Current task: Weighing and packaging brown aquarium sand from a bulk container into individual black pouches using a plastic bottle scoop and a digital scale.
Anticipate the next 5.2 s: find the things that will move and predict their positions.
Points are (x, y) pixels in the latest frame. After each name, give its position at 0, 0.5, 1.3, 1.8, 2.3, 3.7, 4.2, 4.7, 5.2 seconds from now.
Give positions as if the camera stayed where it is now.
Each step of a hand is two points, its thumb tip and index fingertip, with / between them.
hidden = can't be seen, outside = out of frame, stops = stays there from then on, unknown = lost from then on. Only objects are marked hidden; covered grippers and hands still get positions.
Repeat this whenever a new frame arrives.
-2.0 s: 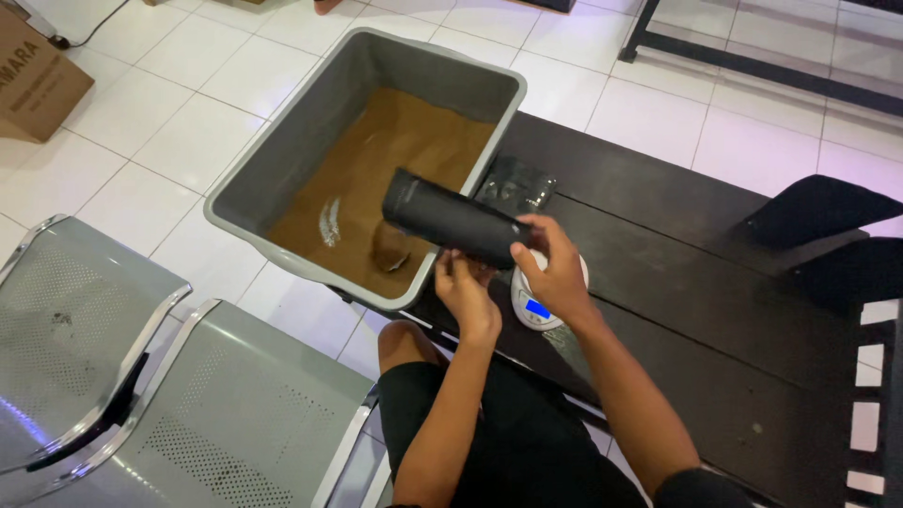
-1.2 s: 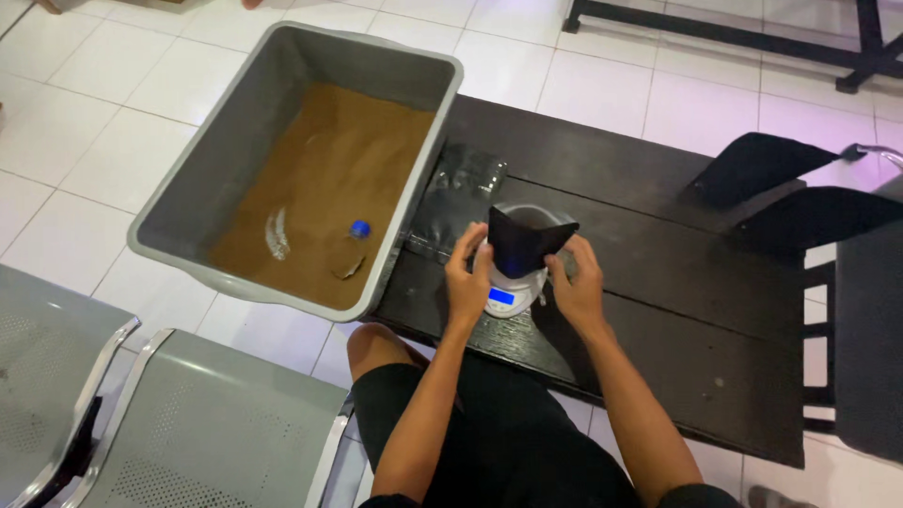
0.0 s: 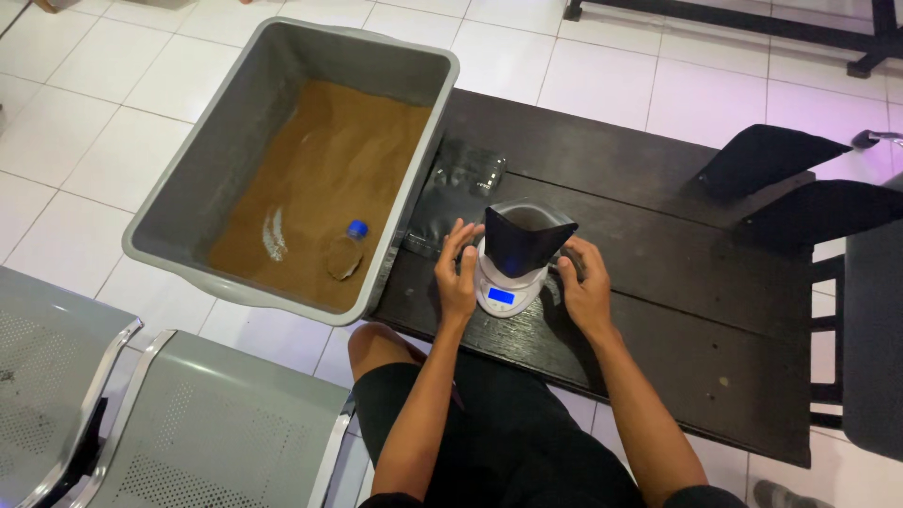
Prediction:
black stand-up pouch: (523, 240) (523, 240) (230, 197) (253, 189) (294, 182) (447, 163) (512, 229) stops
plastic bottle scoop with blue cap: (347, 250) (347, 250) (347, 250) (355, 203) (337, 89) (336, 178) stops
left hand: (473, 246)/(473, 224) (485, 246)/(488, 235) (301, 222)/(198, 197) (301, 225)/(210, 190) (314, 229)/(254, 183) (446, 212)/(394, 161) (474, 246)/(464, 205) (448, 240)/(449, 205) (457, 237)/(457, 206)
right hand: (563, 255)/(564, 242) (552, 257)/(553, 256) (355, 214)/(343, 210) (367, 204)/(363, 186) (362, 96)/(347, 69) (474, 214)/(470, 188) (525, 252)/(534, 219) (553, 258)/(562, 230) (554, 260)/(562, 235)

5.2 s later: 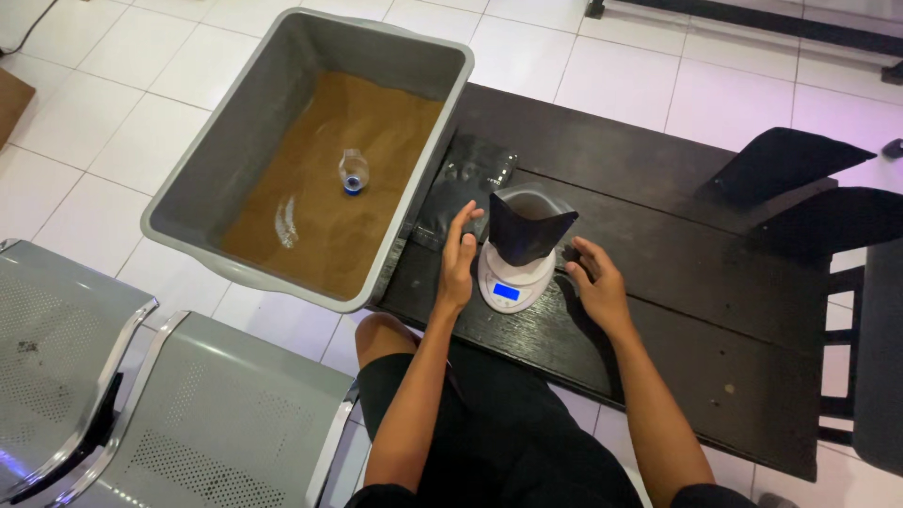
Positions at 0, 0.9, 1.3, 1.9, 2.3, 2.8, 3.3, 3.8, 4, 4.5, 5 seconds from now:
black stand-up pouch: (526, 229) (531, 247) (534, 255) (538, 256) (536, 255) (536, 258) (533, 266) (530, 268) (529, 258) (532, 257) (527, 239)
left hand: (470, 234)/(472, 203) (535, 263)/(512, 215) (541, 244)/(525, 237) (543, 233)/(536, 228) (543, 234)/(537, 229) (547, 234)/(544, 226) (528, 241)/(535, 231) (533, 245)/(533, 235) (519, 237)/(523, 235) (498, 239)/(506, 241) (521, 257)/(512, 245)
right hand: (568, 262)/(576, 236) (557, 238)/(563, 240) (536, 249)/(549, 232) (549, 232)/(553, 229) (550, 231)/(556, 232) (552, 232)/(554, 229) (541, 243)/(550, 230) (528, 243)/(535, 236) (556, 237)/(556, 239) (561, 229)/(560, 236) (529, 277)/(538, 237)

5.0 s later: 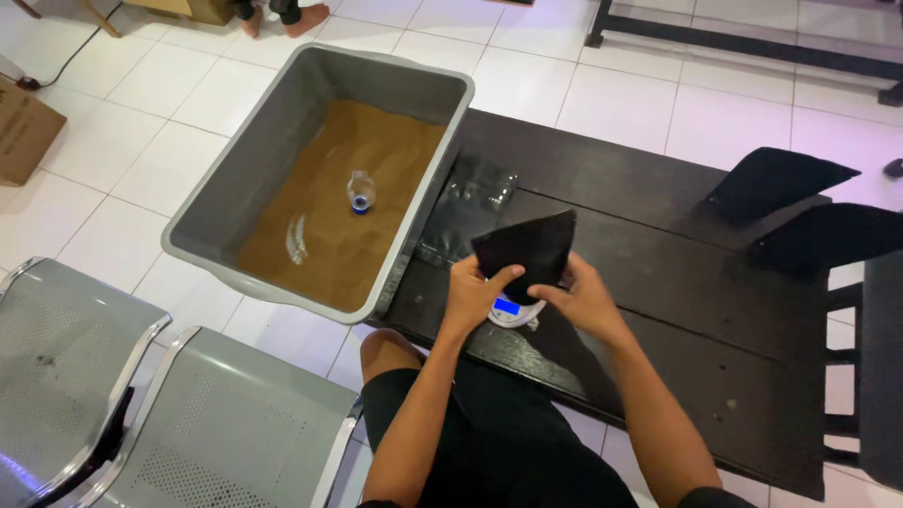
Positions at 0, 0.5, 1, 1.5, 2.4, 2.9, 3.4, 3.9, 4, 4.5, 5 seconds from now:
black stand-up pouch: (526, 255) (668, 289) (798, 281) (823, 270) hidden hidden hidden hidden hidden hidden hidden
black stand-up pouch: hidden hidden hidden hidden (467, 213) (462, 223) (469, 209) (479, 211) (473, 214) (487, 219) (522, 191)
left hand: (520, 273)/(512, 261) (656, 297)/(647, 271) (778, 289)/(769, 264) (804, 286)/(791, 244) (447, 256)/(443, 243) (446, 253)/(443, 248) (503, 234)/(490, 217) (514, 233)/(509, 240) (522, 237)/(514, 250) (509, 244)/(497, 256) (554, 253)/(552, 258)
right hand: (529, 293)/(538, 253) (657, 304)/(677, 291) (770, 317)/(823, 308) (776, 322)/(816, 309) (462, 276)/(464, 243) (475, 228)/(473, 220) (493, 260)/(501, 222) (513, 244)/(514, 224) (519, 246)/(517, 232) (541, 236)/(524, 249) (554, 261)/(552, 227)

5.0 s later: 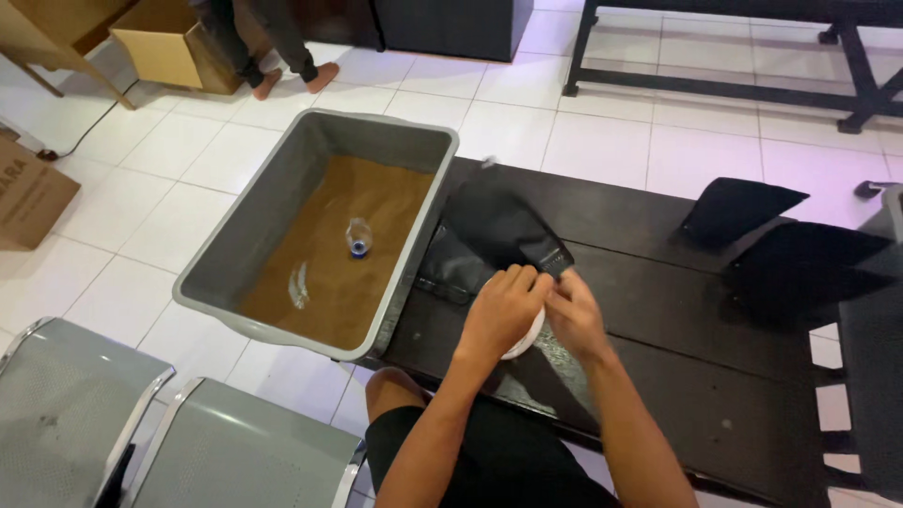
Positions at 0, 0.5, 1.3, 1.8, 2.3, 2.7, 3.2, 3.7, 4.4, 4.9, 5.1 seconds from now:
black stand-up pouch: (505, 230) (515, 263) (509, 270) (510, 269) (510, 269) (506, 250) (330, 290) (265, 291) (256, 285) (258, 277) (292, 261)
plastic bottle scoop with blue cap: (358, 237) (358, 237) (358, 237) (358, 237) (358, 237) (358, 237) (356, 246) (353, 256) (369, 259) (345, 273) (356, 221)
left hand: (538, 286)/(536, 291) (470, 235)/(457, 210) (466, 238)/(453, 233) (459, 247)/(455, 251) (444, 258)/(450, 266) (443, 242)/(431, 253) (353, 295)/(323, 247) (222, 284)/(221, 273) (254, 280)/(227, 258) (280, 266)/(232, 248) (324, 278)/(268, 237)
right hand: (541, 294)/(537, 262) (545, 303)/(533, 277) (544, 312)/(531, 293) (559, 307)/(540, 312) (553, 307)/(546, 290) (547, 275)/(546, 275) (333, 280)/(316, 269) (361, 275)/(348, 246) (377, 254)/(376, 249) (350, 285)/(356, 275) (363, 221)/(352, 203)

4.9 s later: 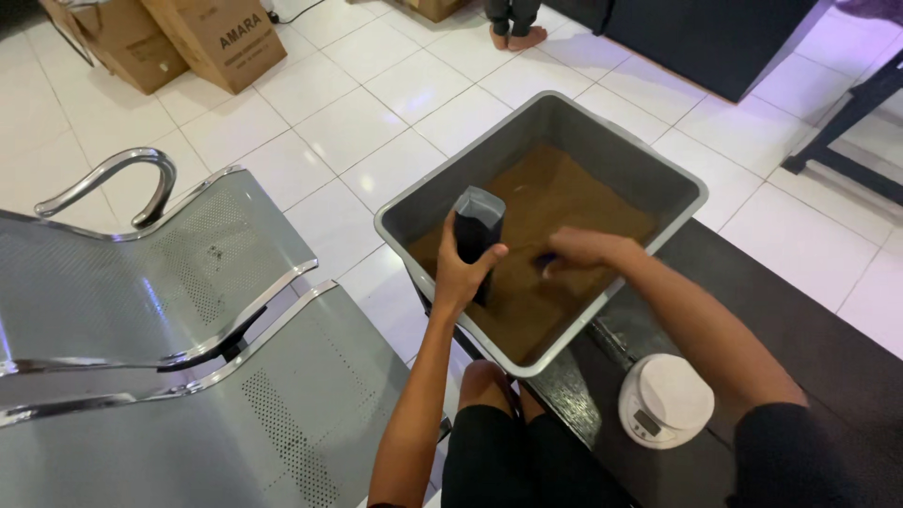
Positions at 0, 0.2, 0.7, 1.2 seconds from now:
black stand-up pouch: (477, 240) (508, 237) (520, 245) (495, 236)
plastic bottle scoop with blue cap: (533, 264) (572, 222) (544, 223) (551, 278)
left hand: (509, 244)/(461, 199) (532, 270)/(494, 203) (541, 281)/(512, 211) (523, 250)/(478, 203)
right hand: (535, 279)/(540, 270) (585, 227)/(577, 202) (567, 231)/(545, 217) (566, 279)/(556, 267)

